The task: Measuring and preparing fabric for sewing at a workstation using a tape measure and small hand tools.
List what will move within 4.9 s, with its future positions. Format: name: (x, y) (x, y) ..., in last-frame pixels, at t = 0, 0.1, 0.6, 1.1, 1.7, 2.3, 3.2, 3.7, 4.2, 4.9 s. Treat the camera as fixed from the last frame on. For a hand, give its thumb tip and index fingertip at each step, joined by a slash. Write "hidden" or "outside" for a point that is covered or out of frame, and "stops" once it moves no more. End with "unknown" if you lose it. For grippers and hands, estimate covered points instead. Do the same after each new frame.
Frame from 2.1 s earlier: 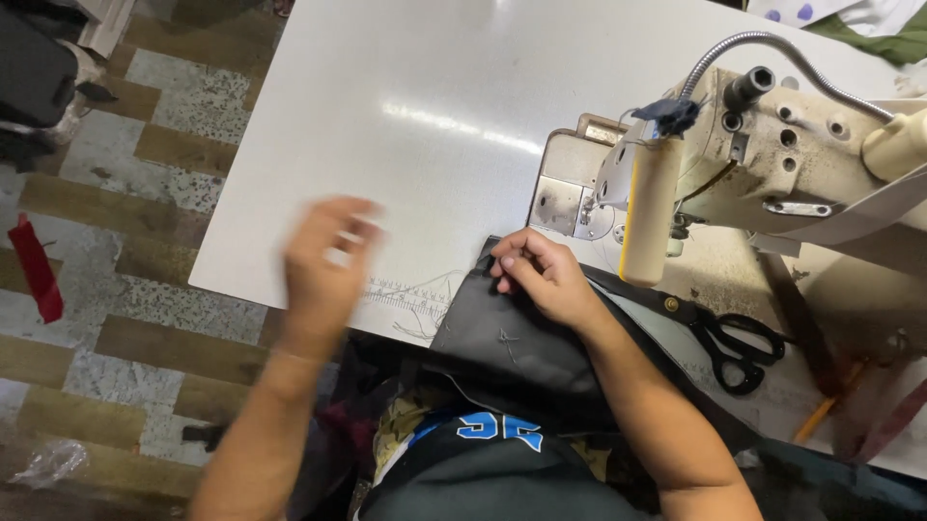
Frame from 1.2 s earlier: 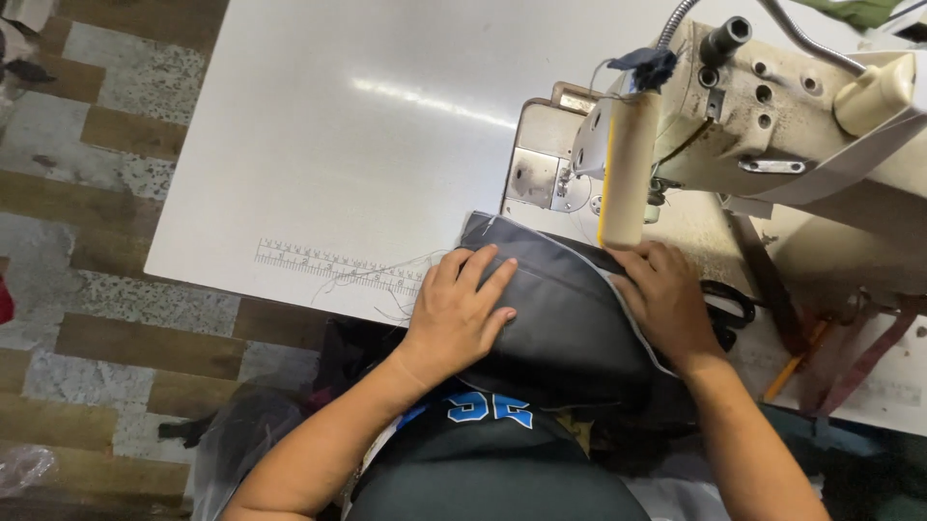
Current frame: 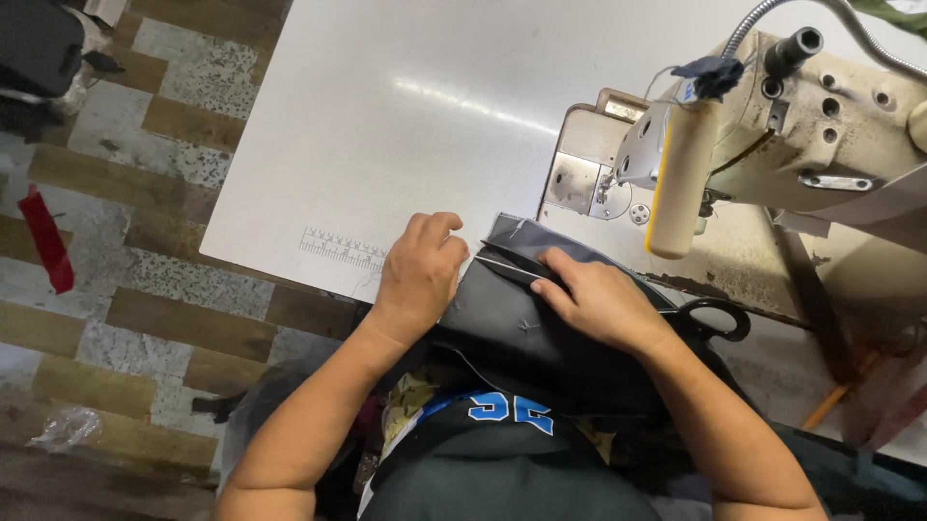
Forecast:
dark gray fabric piece: (533, 330) (535, 331) (529, 332) (523, 325) (592, 333) (571, 333) (544, 359) (544, 358) (545, 361) (543, 366)
large black scissors: (608, 294) (608, 292) (587, 283) (576, 275) (761, 310) (729, 291) stops
left hand: (464, 251)/(457, 253) (466, 246)/(455, 253) (475, 263)/(460, 267) (342, 223)/(347, 224) (527, 317)/(529, 294) (541, 340)/(542, 326) (531, 295)/(536, 289) (516, 301)/(523, 307) (519, 302)/(525, 304) (523, 295)/(531, 297)
right hand: (538, 283)/(544, 271) (536, 284)/(542, 270) (504, 272)/(521, 263) (507, 256)/(518, 259) (686, 278)/(677, 248) (572, 272)/(580, 239) (548, 293)/(545, 290) (538, 270)/(547, 278) (533, 279)/(539, 282) (534, 281)/(540, 278)

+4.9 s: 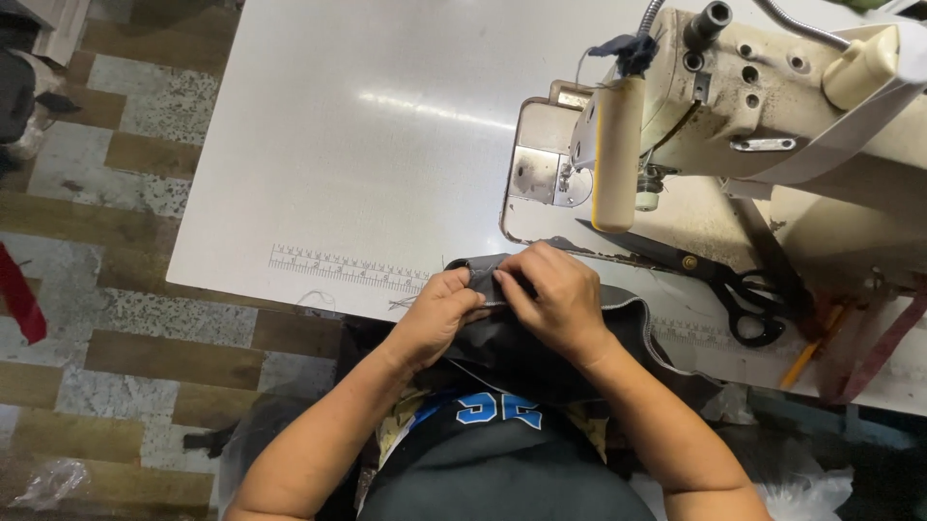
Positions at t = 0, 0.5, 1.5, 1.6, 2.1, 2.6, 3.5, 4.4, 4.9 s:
dark gray fabric piece: (519, 356) (511, 360) (506, 348) (502, 349) (525, 355) (508, 348) (502, 339) stops
left hand: (492, 289)/(500, 290) (487, 274)/(497, 279) (495, 291)/(488, 291) (495, 289)/(486, 293) (510, 306)/(503, 316) (486, 293)/(481, 268) (457, 264)/(437, 214) (452, 254)/(437, 197) (451, 254)/(436, 197)
right hand: (499, 274)/(505, 270) (495, 278)/(504, 285) (506, 276)/(500, 273) (503, 276)/(498, 280) (502, 272)/(503, 276) (505, 316)/(509, 266) (495, 275)/(495, 272) stops

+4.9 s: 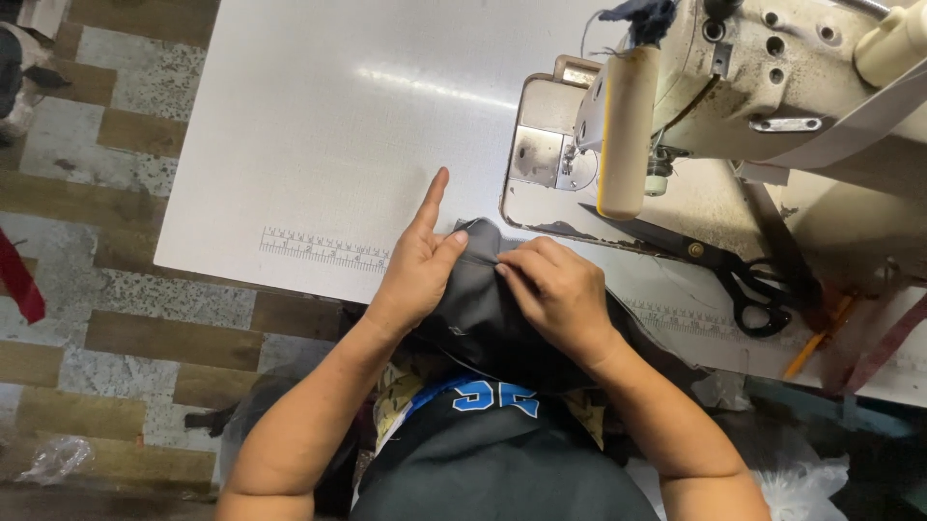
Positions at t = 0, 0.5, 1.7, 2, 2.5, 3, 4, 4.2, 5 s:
dark gray fabric piece: (500, 321) (497, 313) (518, 337) (509, 345) (509, 343) (521, 350) (512, 344) stops
left hand: (452, 239)/(436, 179) (463, 239)/(451, 175) (453, 260)/(487, 257) (495, 284)/(491, 284) (489, 292)/(492, 295) (487, 287)/(494, 278) (477, 290)/(492, 286) (470, 291)/(487, 289) (468, 292)/(477, 300)
right hand: (503, 264)/(501, 261) (509, 266)/(507, 265) (525, 282)/(517, 291) (516, 297)/(514, 294) (495, 276)/(509, 280) (504, 283)/(505, 285) (504, 296)/(502, 286) (486, 276)/(484, 271) (499, 268)/(506, 268)

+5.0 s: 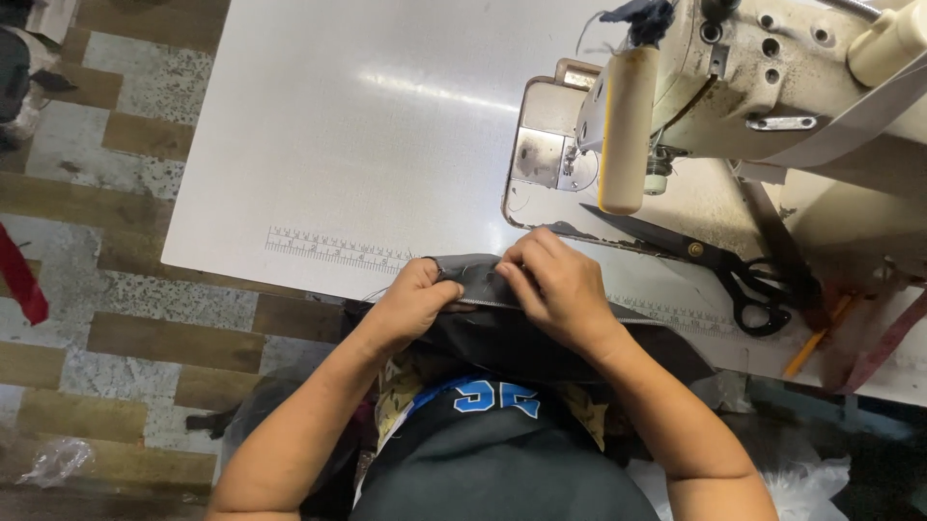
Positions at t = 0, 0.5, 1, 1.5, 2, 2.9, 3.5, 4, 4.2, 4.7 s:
dark gray fabric piece: (510, 336) (498, 339) (511, 337) (504, 310) (503, 303) (501, 311) (497, 310) (499, 322) (494, 310) (498, 298)
left hand: (469, 290)/(477, 297) (482, 282)/(471, 304) (452, 271)/(436, 296) (453, 262)/(454, 232) (451, 226)/(443, 179) (450, 229)/(435, 163) (441, 227)/(417, 167) (451, 231)/(422, 163) (438, 226)/(409, 163) (417, 218)/(395, 161)
right hand: (499, 265)/(506, 266) (486, 280)/(489, 280) (494, 277)/(496, 275) (525, 245)/(510, 238) (514, 224)/(515, 205) (481, 239)/(481, 235) (491, 230)/(492, 233) (475, 241)/(485, 243) (495, 239)/(503, 239) (531, 244)/(531, 241)

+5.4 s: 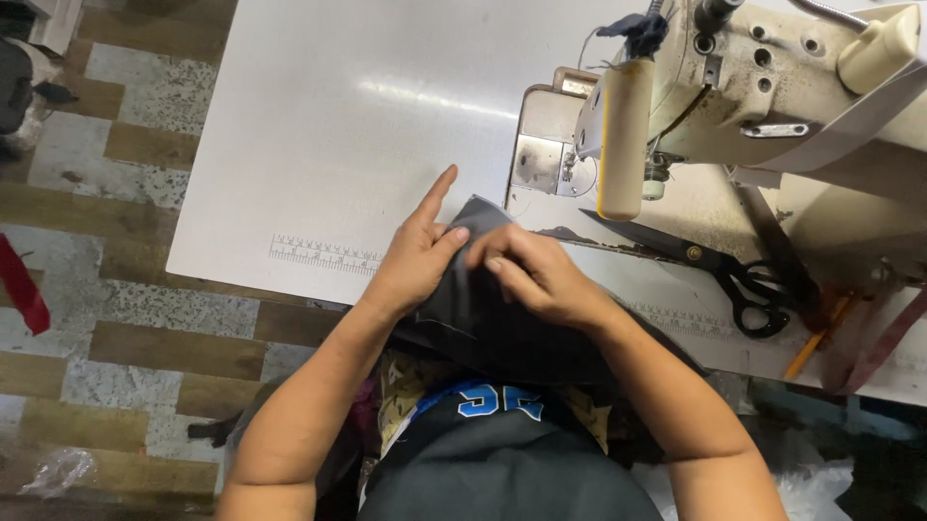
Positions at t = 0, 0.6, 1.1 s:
dark gray fabric piece: (504, 321) (508, 301) (500, 333)
left hand: (454, 234)/(444, 171) (440, 231)/(435, 198) (479, 284)/(492, 278)
right hand: (494, 260)/(495, 263) (510, 241)/(520, 221) (512, 297)/(502, 286)

